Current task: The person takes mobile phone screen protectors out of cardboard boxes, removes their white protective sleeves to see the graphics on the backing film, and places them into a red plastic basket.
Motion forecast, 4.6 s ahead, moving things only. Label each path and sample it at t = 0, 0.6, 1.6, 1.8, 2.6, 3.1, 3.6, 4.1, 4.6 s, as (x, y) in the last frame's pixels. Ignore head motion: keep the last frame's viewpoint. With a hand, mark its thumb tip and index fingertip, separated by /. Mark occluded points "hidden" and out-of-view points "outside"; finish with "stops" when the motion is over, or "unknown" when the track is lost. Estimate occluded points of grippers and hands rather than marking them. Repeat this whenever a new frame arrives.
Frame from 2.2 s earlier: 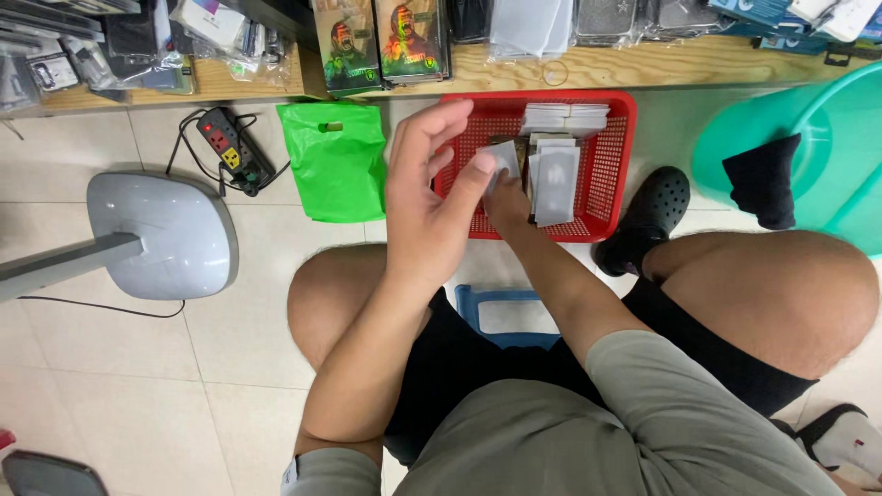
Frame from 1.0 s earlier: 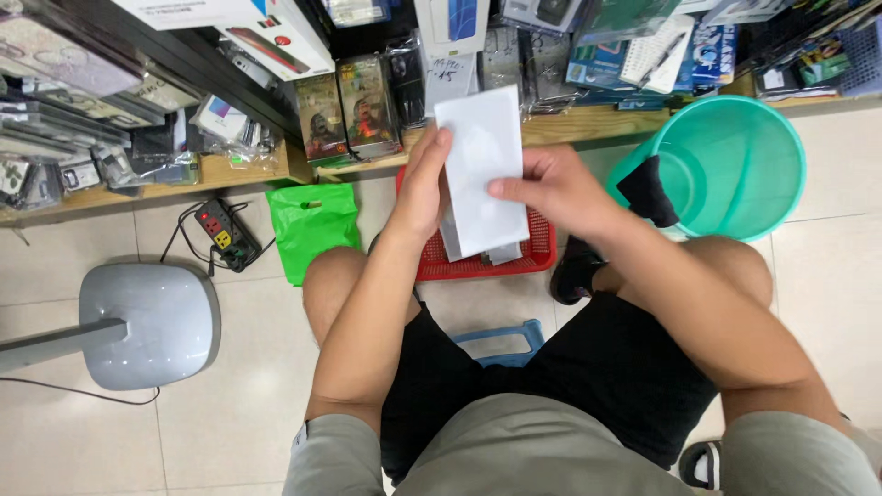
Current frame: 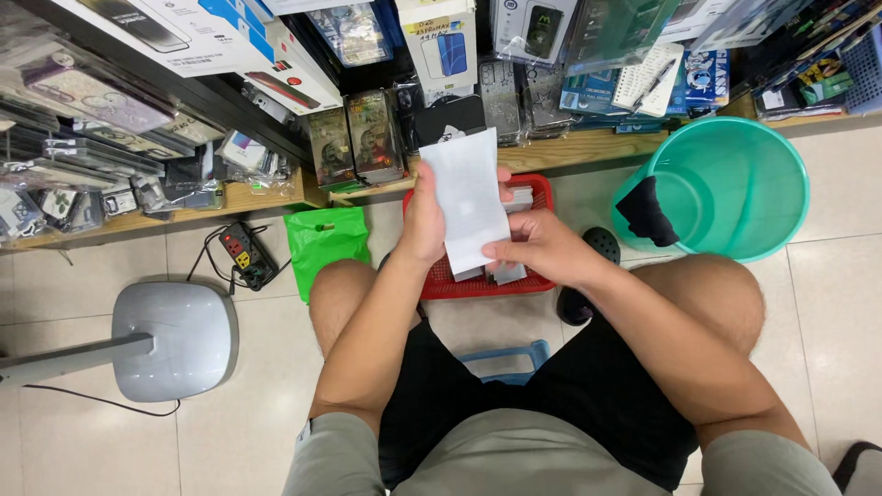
white protective sleeve: (467, 200) (527, 284) (497, 299) (495, 297) (489, 287) (472, 282) (454, 265) (497, 286) (502, 196)
black screen protector with gorilla graphic: (451, 121) (559, 183) (501, 230) (498, 228) (490, 216) (475, 208) (433, 184) (503, 222) (513, 187)
left hand: (416, 154)/(505, 164) (494, 213)/(578, 268) (464, 198)/(540, 218) (458, 199)/(532, 206) (458, 187)/(508, 178) (437, 176)/(503, 175) (384, 160)/(471, 159) (470, 200)/(499, 194) (503, 211)/(504, 169)
right hand: (483, 254)/(482, 249) (627, 156)/(555, 117) (575, 189)/(538, 128) (534, 235)/(511, 163) (514, 259)/(499, 180) (464, 295)/(443, 233) (479, 294)/(456, 244) (485, 249)/(475, 184) (510, 203)/(524, 146)

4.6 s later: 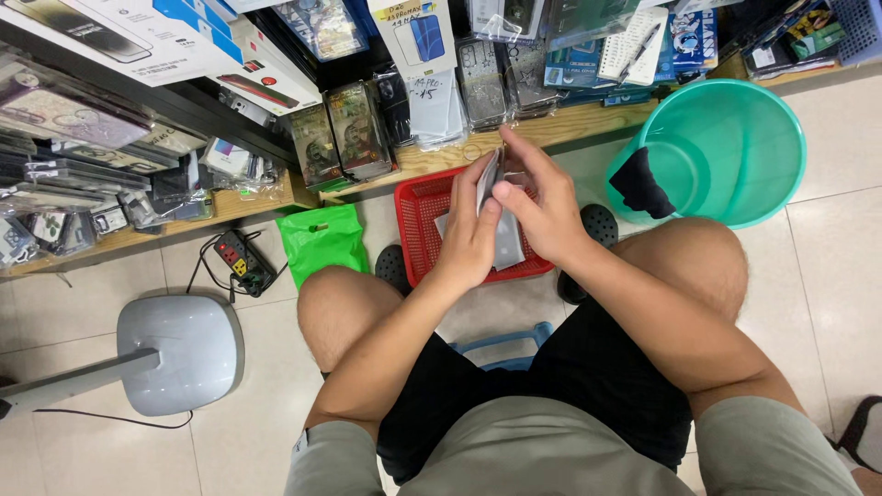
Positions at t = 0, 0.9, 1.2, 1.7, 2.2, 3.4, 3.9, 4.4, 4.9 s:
white protective sleeve: (487, 182) (453, 196) (460, 198) (465, 196) (483, 185) (474, 208) (495, 188) (508, 239) (507, 246)
black screen protector with gorilla graphic: (498, 172) (576, 170) (575, 169) (581, 173) (576, 139) hidden hidden hidden hidden
white protective sleeve: hidden hidden hidden (464, 253) (464, 253) (464, 253) (464, 253) (464, 253) (449, 217)
left hand: (489, 198)/(487, 154) (427, 174)/(447, 170) (441, 173)/(453, 188) (460, 178)/(458, 201) (477, 188)/(473, 188) (483, 176)/(484, 188) (453, 166)/(435, 141) (448, 194)/(427, 173) (433, 199)/(412, 177)
right hand: (496, 189)/(505, 129) (641, 96)/(557, 91) (641, 95)/(559, 94) (652, 102)/(564, 109) (656, 81)/(603, 52) (495, 175)/(483, 166) (517, 175)/(514, 166) (522, 232)/(523, 226) (460, 253)/(469, 238)

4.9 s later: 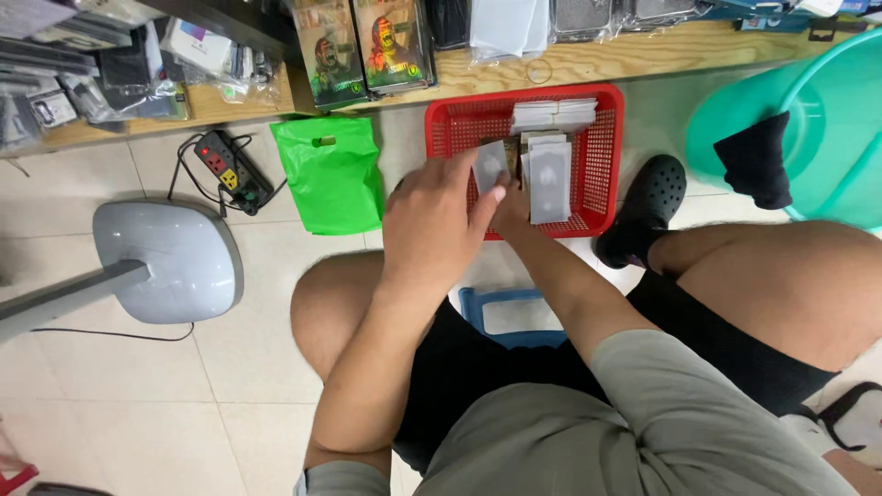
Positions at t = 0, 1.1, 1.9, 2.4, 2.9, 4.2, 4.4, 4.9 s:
white protective sleeve: (491, 165) (659, 430) outside outside outside outside outside outside
black screen protector with gorilla graphic: hidden hidden (615, 136) (671, 236) (875, 230) (558, 252) (534, 232) (595, 270)
left hand: (501, 190)/(472, 149) (529, 178)/(510, 81) (540, 204)/(699, 217) (568, 226)/(703, 304) (605, 249)/(690, 288) (502, 198)/(614, 188) (449, 182)/(591, 185) (559, 214)/(631, 171)
right hand: (490, 196)/(503, 179) (563, 231)/(562, 231) (573, 286)/(577, 243) (749, 288)/(668, 168) outside (588, 353)/(563, 269) (565, 388)/(527, 325) (606, 334)/(613, 243)

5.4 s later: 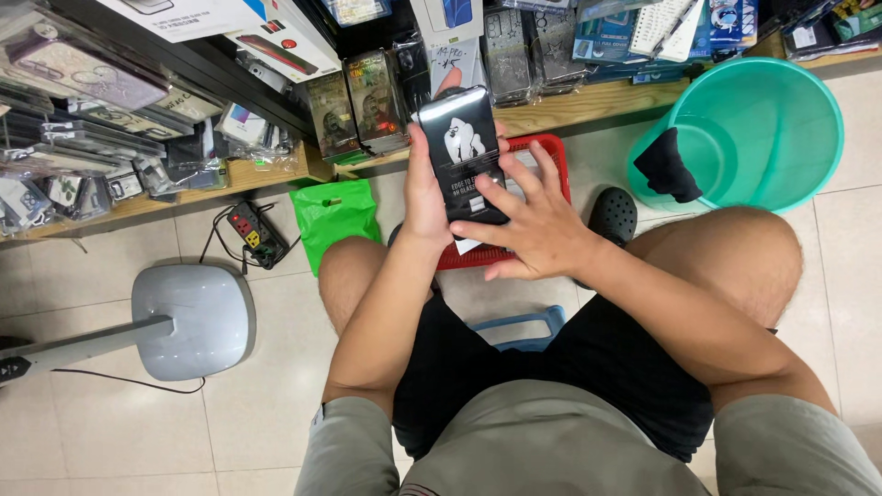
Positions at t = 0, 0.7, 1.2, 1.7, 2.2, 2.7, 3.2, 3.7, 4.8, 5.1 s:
white protective sleeve: (469, 244) (508, 254) (481, 250) (461, 233) (472, 237) (489, 230) (431, 141) (448, 155) (457, 158) (455, 146)
black screen protector with gorilla graphic: (464, 158) (511, 191) (476, 170) (434, 152) (451, 159) (492, 155) (590, 76) (608, 83) (601, 81) (601, 87)
left hand: (395, 107)/(493, 103) (477, 151)/(527, 119) (430, 130)/(474, 95) (375, 116)/(418, 73) (394, 120)/(452, 81) (448, 131)/(466, 86) (373, 114)/(398, 102) (394, 115)/(409, 127) (419, 117)/(425, 126) (429, 116)/(431, 122)
right hand: (480, 283)/(448, 232) (511, 215)/(504, 130) (479, 268)/(451, 204) (493, 277)/(458, 223) (512, 248)/(486, 184) (479, 210)/(521, 117) (644, 106)/(573, 77) (669, 97)/(576, 107) (656, 97)/(579, 97) (665, 102)/(573, 103)

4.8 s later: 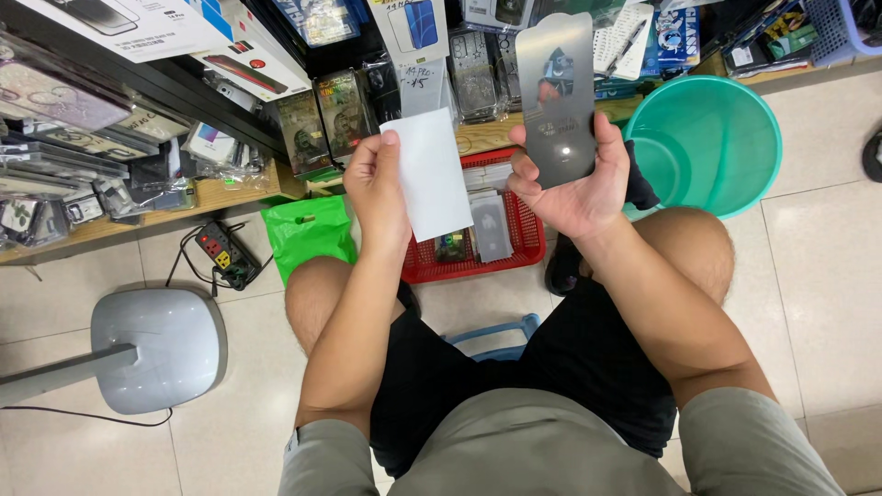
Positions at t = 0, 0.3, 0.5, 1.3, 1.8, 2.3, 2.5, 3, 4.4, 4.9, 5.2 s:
white protective sleeve: (427, 175) (425, 164) (436, 136) (458, 175) (497, 171) (493, 209) (484, 202) (462, 170) hidden hidden hidden
black screen protector with gorilla graphic: (557, 102) (557, 107) (557, 106) (564, 102) (545, 114) (521, 125) (497, 142) hidden hidden hidden hidden
stack of white-sleeved screen protectors: (488, 226) (488, 226) (488, 226) (488, 226) (488, 226) (488, 226) (488, 226) (488, 226) (497, 215) (295, 196) (292, 303)
left hand: (389, 136)/(395, 145) (399, 135)/(400, 141) (421, 142)/(415, 140) (497, 179)/(492, 169) (494, 176)/(489, 166) (483, 174)/(487, 175) (472, 162)/(474, 169) (427, 137)/(430, 132) (415, 137)/(402, 121) (308, 209)/(292, 165) (281, 321)/(301, 247)
right hand: (607, 116)/(537, 117) (615, 121)/(532, 122) (582, 144)/(550, 81) (533, 131)/(595, 77) (505, 150)/(587, 78) (573, 106)/(556, 78) (528, 128)/(519, 129) (466, 162)/(462, 153) (494, 223)/(507, 219) (378, 213)/(379, 170) (350, 290)/(345, 256)

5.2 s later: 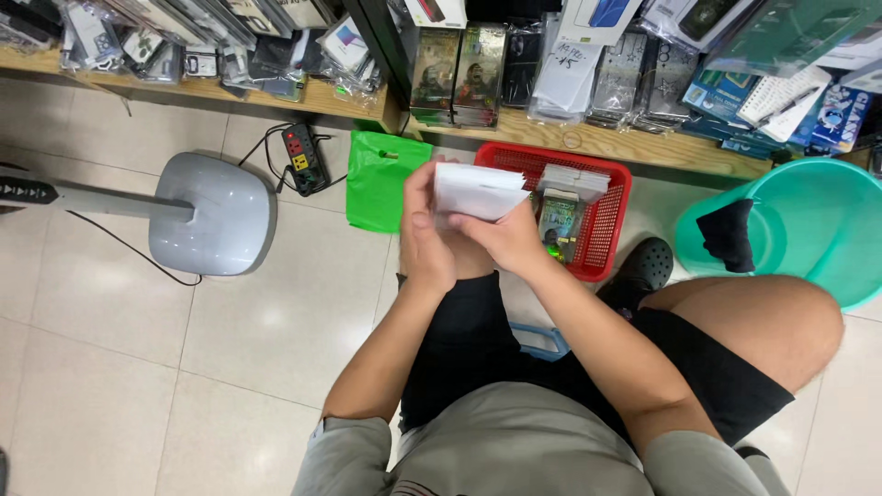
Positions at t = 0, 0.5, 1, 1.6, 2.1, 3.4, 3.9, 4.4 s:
stack of white-sleeved screen protectors: (478, 193) (561, 190) (617, 153) (634, 150) (620, 162) (762, 134) outside (877, 92)
green printed cardboard box: (557, 225) (557, 225) (557, 225) (557, 225) (557, 225) (557, 225) (558, 227) (607, 194)
left hand: (410, 218)/(439, 161) (532, 189)/(561, 153) (560, 158)/(567, 138) (562, 145)/(575, 149) (554, 142)/(571, 145) (627, 109)/(668, 74) (553, 226)/(556, 191) (606, 203)/(617, 169)
right hand: (451, 223)/(459, 190) (529, 200)/(542, 172) (605, 167)/(613, 164) (627, 163)/(636, 158) (617, 171)/(618, 161) (697, 178)/(674, 158) (804, 168)/(803, 153) (809, 136)/(797, 125)

